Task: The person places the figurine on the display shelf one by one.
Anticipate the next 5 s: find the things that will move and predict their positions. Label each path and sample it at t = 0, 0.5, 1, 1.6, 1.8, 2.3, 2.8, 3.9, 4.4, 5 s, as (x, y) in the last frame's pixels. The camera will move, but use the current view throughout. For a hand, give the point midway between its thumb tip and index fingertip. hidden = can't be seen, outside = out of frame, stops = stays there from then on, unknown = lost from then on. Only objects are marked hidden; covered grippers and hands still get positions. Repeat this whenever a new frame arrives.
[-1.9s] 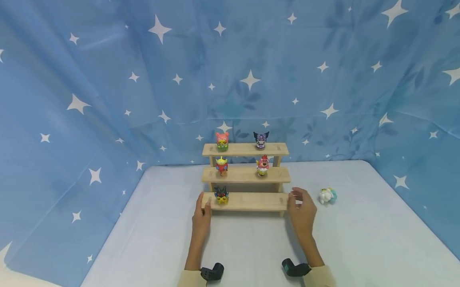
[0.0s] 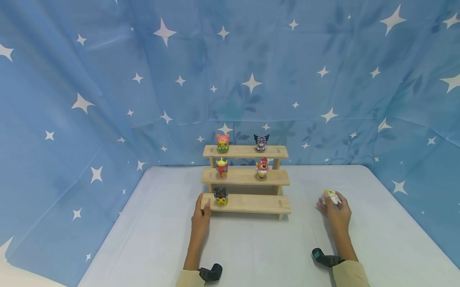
white-hooded yellow Pikachu figurine: (333, 197) (335, 199) (338, 198) (334, 199) (328, 198) (314, 194) (285, 193) (262, 196) stops
right hand: (336, 193) (337, 195) (344, 196) (336, 196) (332, 195) (318, 193) (290, 195) (267, 199) stops

